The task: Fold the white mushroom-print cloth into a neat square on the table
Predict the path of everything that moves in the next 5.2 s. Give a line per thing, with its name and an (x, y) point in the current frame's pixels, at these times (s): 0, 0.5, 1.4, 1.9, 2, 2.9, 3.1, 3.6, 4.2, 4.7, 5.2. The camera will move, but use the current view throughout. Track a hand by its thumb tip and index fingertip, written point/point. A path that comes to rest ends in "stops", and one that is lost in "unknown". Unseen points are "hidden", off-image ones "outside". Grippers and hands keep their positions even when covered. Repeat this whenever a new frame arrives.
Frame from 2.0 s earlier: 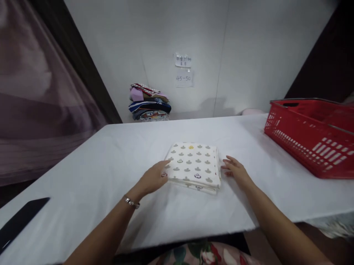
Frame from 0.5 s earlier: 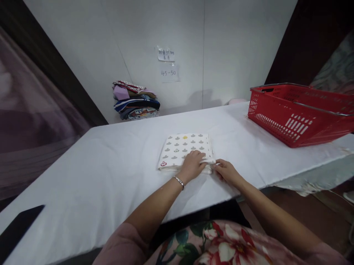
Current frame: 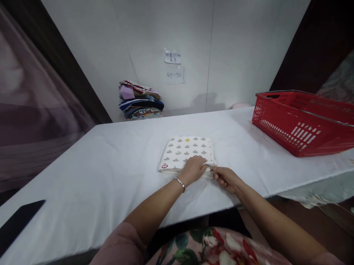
white mushroom-print cloth: (187, 155) (187, 154) (189, 157) (189, 159) (188, 157) (192, 159) (190, 160) (189, 154) (191, 153) (196, 152) (197, 145)
left hand: (206, 165)/(207, 165) (204, 168)/(206, 167) (194, 171)/(196, 166) (162, 168)/(167, 160) (174, 159)/(177, 152) (183, 147)/(181, 141) (178, 139)/(171, 138) (180, 133)/(177, 131) (179, 131)/(176, 126) (187, 151)/(186, 142) (180, 151)/(186, 151)
right hand: (213, 168)/(214, 173) (211, 169)/(213, 172) (213, 170)/(216, 175) (214, 167)/(216, 171) (202, 166)/(200, 160) (195, 148)/(198, 141) (199, 143)/(200, 139) (204, 142)/(203, 142) (208, 141)/(209, 140) (204, 134)/(207, 141) (208, 137)/(211, 143)

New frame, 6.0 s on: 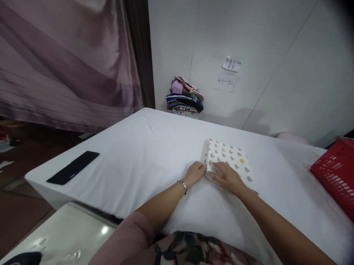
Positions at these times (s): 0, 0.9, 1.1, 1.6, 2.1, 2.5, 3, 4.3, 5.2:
white mushroom-print cloth: (228, 162) (225, 162) (226, 161) (226, 163) (226, 162) (226, 163) (226, 163) (227, 167) (219, 175)
left hand: (206, 165)/(205, 171) (206, 169)/(211, 168) (206, 164)/(208, 166) (208, 166)/(208, 169) (208, 165)/(208, 169) (206, 169)/(207, 170) (204, 164)/(205, 170) (218, 158)/(216, 152) (207, 159)/(203, 152)
right hand: (214, 173)/(213, 165) (213, 168)/(213, 170) (215, 165)/(217, 171) (212, 170)/(210, 165) (215, 168)/(212, 164) (213, 173)/(209, 165) (212, 175)/(205, 166) (232, 153)/(233, 149) (241, 174)/(238, 167)

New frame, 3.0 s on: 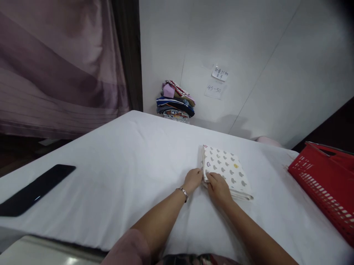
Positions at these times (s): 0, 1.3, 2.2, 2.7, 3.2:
white mushroom-print cloth: (225, 170) (223, 174) (218, 183) (216, 187) (217, 182)
left hand: (202, 172)/(204, 179) (215, 165)/(212, 159) (204, 166)/(199, 159) stops
right hand: (211, 183)/(203, 175) (226, 159)/(227, 154) (239, 181)/(235, 174) (205, 157)/(206, 150) (231, 166)/(232, 168)

